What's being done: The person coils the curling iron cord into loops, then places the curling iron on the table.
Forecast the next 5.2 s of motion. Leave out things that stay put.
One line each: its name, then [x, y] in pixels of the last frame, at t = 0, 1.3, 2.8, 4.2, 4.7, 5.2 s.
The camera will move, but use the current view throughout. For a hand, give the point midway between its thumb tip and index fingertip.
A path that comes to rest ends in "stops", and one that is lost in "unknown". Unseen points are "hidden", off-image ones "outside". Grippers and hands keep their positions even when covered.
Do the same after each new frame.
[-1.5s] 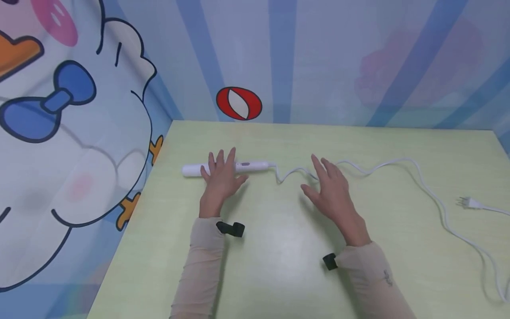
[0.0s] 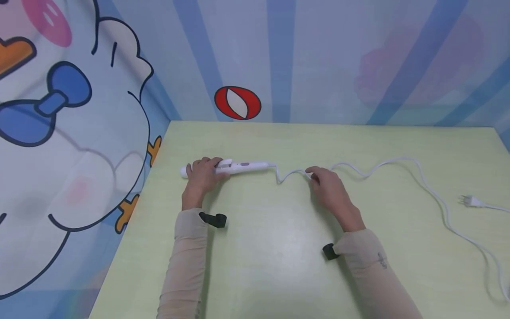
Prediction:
white curling iron with cord: [228, 168] [229, 170] [245, 165] [265, 189] [262, 186] [258, 173]
left hand: [227, 166] [229, 168] [242, 165] [259, 186] [258, 184] [254, 173]
right hand: [305, 174] [305, 174] [288, 180] [293, 174] [296, 169] [293, 163]

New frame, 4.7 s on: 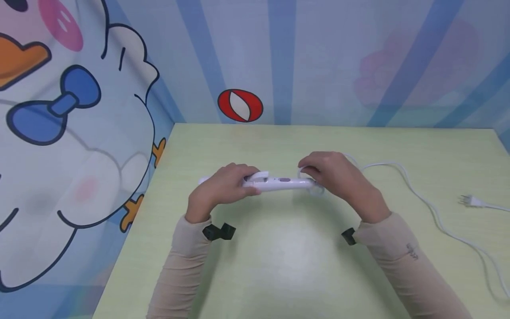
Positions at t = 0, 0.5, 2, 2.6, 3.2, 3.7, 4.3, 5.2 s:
white curling iron with cord: [264, 184] [259, 171] [262, 174] [269, 180] [272, 182] [267, 174] [261, 161] [267, 168]
left hand: [260, 184] [256, 173] [256, 172] [266, 181] [271, 184] [266, 175] [259, 164] [265, 170]
right hand: [297, 169] [294, 163] [302, 166] [309, 154] [310, 157] [302, 158] [294, 168] [305, 163]

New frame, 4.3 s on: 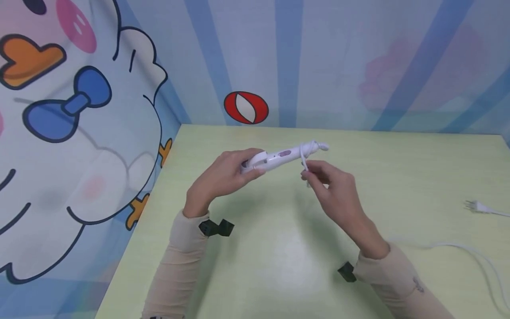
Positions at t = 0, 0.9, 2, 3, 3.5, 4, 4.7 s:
white curling iron with cord: [265, 162] [272, 170] [277, 177] [273, 159] [278, 167] [277, 186] [277, 189]
left hand: [264, 165] [270, 171] [274, 177] [271, 160] [276, 171] [274, 185] [275, 190]
right hand: [299, 169] [309, 166] [310, 159] [307, 165] stops

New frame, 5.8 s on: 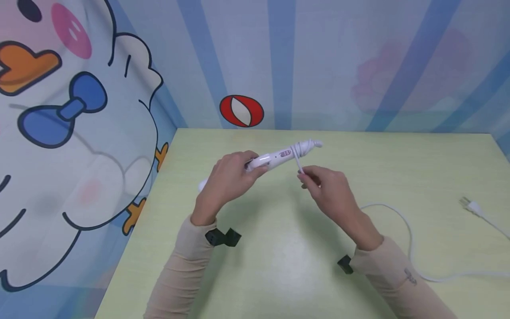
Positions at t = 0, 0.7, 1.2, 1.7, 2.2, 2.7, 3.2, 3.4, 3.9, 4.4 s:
white curling iron with cord: [267, 162] [272, 172] [274, 189] [275, 195] [273, 178] [268, 166] [267, 165] [268, 166] [269, 174] [272, 193]
left hand: [263, 165] [269, 173] [270, 190] [273, 196] [269, 181] [264, 169] [263, 166] [264, 166] [266, 173] [268, 193]

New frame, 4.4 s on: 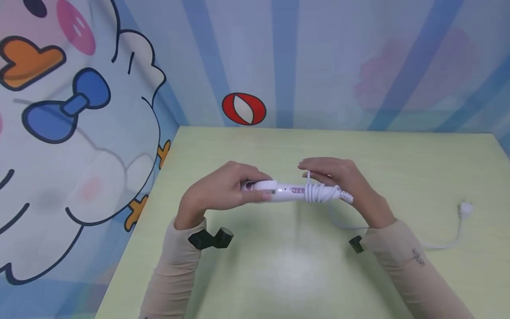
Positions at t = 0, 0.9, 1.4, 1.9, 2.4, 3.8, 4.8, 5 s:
white curling iron with cord: [274, 191] [271, 191] [272, 177] [267, 158] [270, 169] [281, 211] [268, 158] [267, 157]
left hand: [270, 192] [269, 193] [270, 181] [264, 161] [269, 169] [277, 210] [265, 161] [266, 160]

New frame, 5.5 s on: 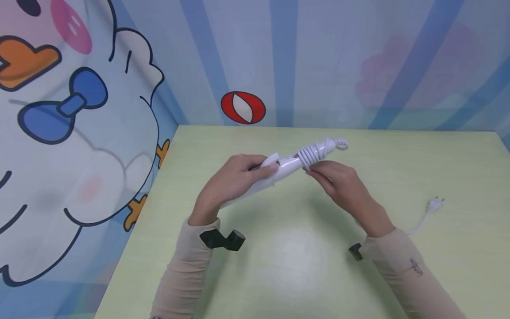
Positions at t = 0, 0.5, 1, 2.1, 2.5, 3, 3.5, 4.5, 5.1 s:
white curling iron with cord: [274, 171] [281, 190] [286, 213] [276, 178] [277, 175] [272, 166] [258, 159] [284, 197] [288, 211]
left hand: [274, 169] [277, 190] [280, 213] [274, 183] [273, 179] [269, 172] [259, 159] [279, 197] [281, 210]
right hand: [303, 172] [304, 172] [305, 169] [303, 171] [299, 174] [305, 173] [316, 180] [311, 172] [307, 171]

